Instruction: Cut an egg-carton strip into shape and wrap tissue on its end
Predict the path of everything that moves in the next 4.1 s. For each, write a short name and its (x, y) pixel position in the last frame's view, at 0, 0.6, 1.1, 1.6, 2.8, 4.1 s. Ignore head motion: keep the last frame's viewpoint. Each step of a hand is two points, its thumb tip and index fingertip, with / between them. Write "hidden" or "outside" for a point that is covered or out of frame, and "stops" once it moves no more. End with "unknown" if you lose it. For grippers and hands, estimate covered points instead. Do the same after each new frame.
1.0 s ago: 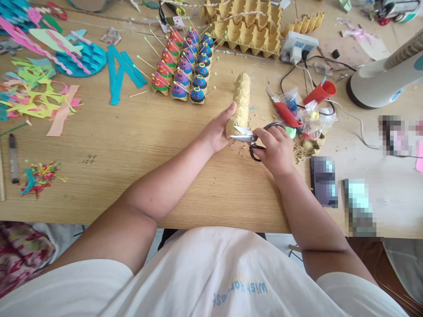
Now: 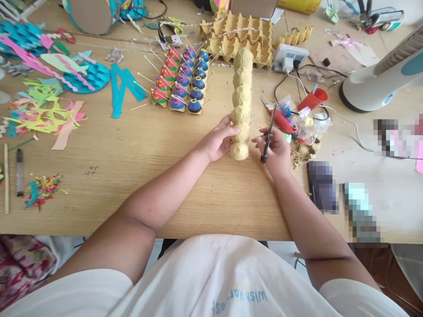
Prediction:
yellow egg-carton strip: (242, 104) (281, 114) (279, 124) (279, 138) (242, 102) (252, 111)
black-handled scissors: (268, 137) (290, 131) (282, 152) (277, 158) (269, 136) (278, 133)
left hand: (240, 129)/(242, 117) (254, 159)/(257, 135) (253, 153)/(251, 131) (248, 152)/(249, 130) (247, 122)/(242, 123) (258, 147)/(248, 122)
right hand: (254, 137)/(259, 132) (276, 130)/(276, 132) (266, 142)/(272, 133) (264, 143)/(267, 132) (254, 141)/(259, 136) (261, 134)/(269, 129)

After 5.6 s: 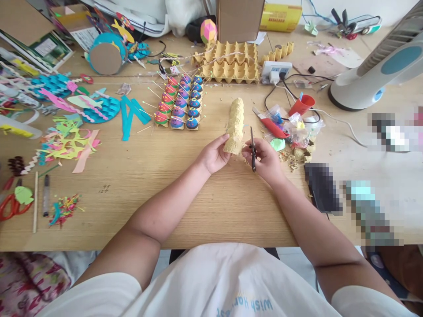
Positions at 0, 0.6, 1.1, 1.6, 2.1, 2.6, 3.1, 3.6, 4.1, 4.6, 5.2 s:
black-handled scissors: (253, 149) (245, 149) (244, 149) (244, 149) (244, 149) (245, 148) (245, 149) (248, 150) (249, 150) (253, 147) (249, 149)
left hand: (229, 134)/(232, 134) (222, 135)/(232, 129) (222, 135)/(231, 125) (225, 139)/(235, 129) (227, 140)/(236, 131) (225, 139)/(234, 129) (226, 140)/(235, 129) (228, 141)/(238, 132) (228, 141)/(238, 131) (227, 139)/(236, 132) (227, 137)/(234, 135)

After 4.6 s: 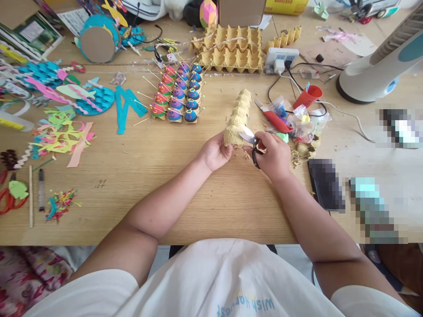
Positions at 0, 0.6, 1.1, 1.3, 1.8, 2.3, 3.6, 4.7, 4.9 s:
black-handled scissors: (254, 142) (250, 144) (250, 144) (251, 144) (249, 143) (250, 143) (245, 144) stops
left hand: (227, 133)/(237, 126) (228, 131)/(235, 129) (227, 129)/(234, 127) (227, 129)/(236, 125) (227, 128)/(237, 121) (228, 129)/(237, 121) (224, 121)/(232, 118) (226, 129)/(229, 113) (225, 127)/(229, 112)
right hand: (243, 144)/(251, 140) (244, 146)/(246, 135) (248, 146)/(247, 135) (252, 145)/(249, 136) (249, 146)/(245, 132) (252, 144)/(249, 135) (245, 154)/(244, 141) (244, 152)/(249, 142) (245, 151)/(250, 142)

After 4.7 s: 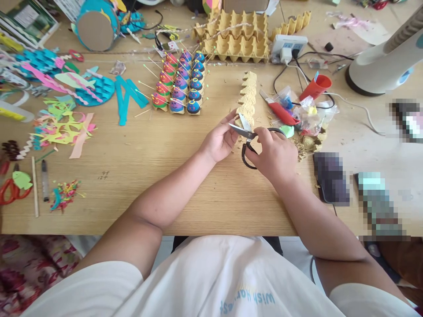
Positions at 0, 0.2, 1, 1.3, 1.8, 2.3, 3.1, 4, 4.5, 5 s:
yellow egg-carton strip: (248, 101) (248, 100) (249, 101) (248, 99) (247, 99) (248, 99) (247, 99) (248, 100) (242, 104) (239, 105)
black-handled scissors: (252, 135) (252, 135) (256, 130) (254, 129) (255, 129) (255, 129) (255, 130) (260, 128) stops
left hand: (231, 121)/(234, 104) (229, 119)/(234, 103) (225, 113)/(240, 104) (224, 113)/(242, 105) (225, 113)/(239, 104) (225, 113)/(241, 107) (225, 114)/(238, 107) (225, 114)/(240, 108) (225, 112)/(236, 108) (229, 120)/(235, 110)
right hand: (249, 144)/(254, 135) (250, 143)/(256, 134) (250, 140)/(257, 125) (250, 139)/(256, 126) (254, 140)/(257, 129) (255, 140)/(258, 131) (257, 139)/(258, 131) (255, 135)/(263, 130) unknown

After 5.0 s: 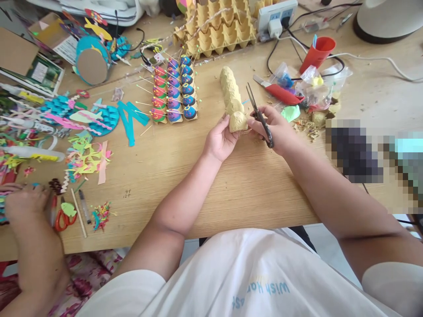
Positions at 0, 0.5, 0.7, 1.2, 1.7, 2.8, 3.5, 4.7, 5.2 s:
yellow egg-carton strip: (233, 99) (236, 95) (236, 90) (234, 81) (229, 87) (255, 80) (257, 76) (249, 86) (238, 78)
black-handled scissors: (258, 114) (263, 113) (262, 113) (264, 112) (263, 115) (270, 108) (272, 106) (270, 107) (265, 110)
left hand: (226, 116)/(231, 104) (226, 120)/(233, 105) (228, 122)/(234, 105) (231, 121)/(235, 100) (224, 112)/(235, 108) (234, 110)/(249, 116) (242, 120)/(248, 114) (244, 125)/(255, 118) (242, 122)/(243, 112)
right hand: (241, 119)/(252, 116) (246, 112)/(253, 114) (248, 111)/(253, 114) (249, 117)/(254, 113) (246, 124)/(251, 116) (259, 108)/(256, 110) (263, 105)/(259, 105) (261, 105)/(253, 109) (247, 117)/(258, 107)

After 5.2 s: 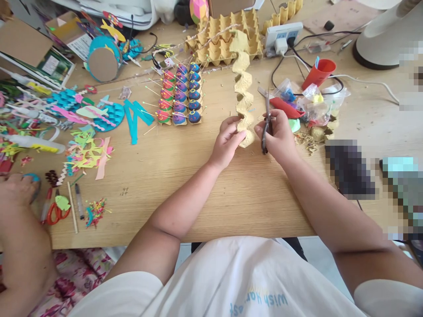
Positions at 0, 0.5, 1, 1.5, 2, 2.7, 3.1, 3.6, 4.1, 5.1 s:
yellow egg-carton strip: (244, 90) (250, 97) (253, 100) (255, 105) (254, 108) stops
black-handled scissors: (267, 122) (252, 128) stops
left hand: (244, 130)/(246, 122) (235, 123)/(239, 125) (234, 121)/(236, 132) (221, 118)/(235, 130) (217, 117)/(238, 130) (218, 116)/(235, 134) (218, 117)/(238, 131) (216, 117)/(239, 130) (217, 117)/(237, 131) (217, 116)/(238, 128)
right hand: (250, 127)/(261, 118) (249, 137)/(250, 125) (251, 135)/(250, 122) (248, 136)/(251, 120) (251, 135)/(250, 125) (252, 134)/(250, 125) (256, 134)/(251, 129) (255, 134)/(252, 131) (253, 132)/(254, 128) (250, 134)/(251, 124)

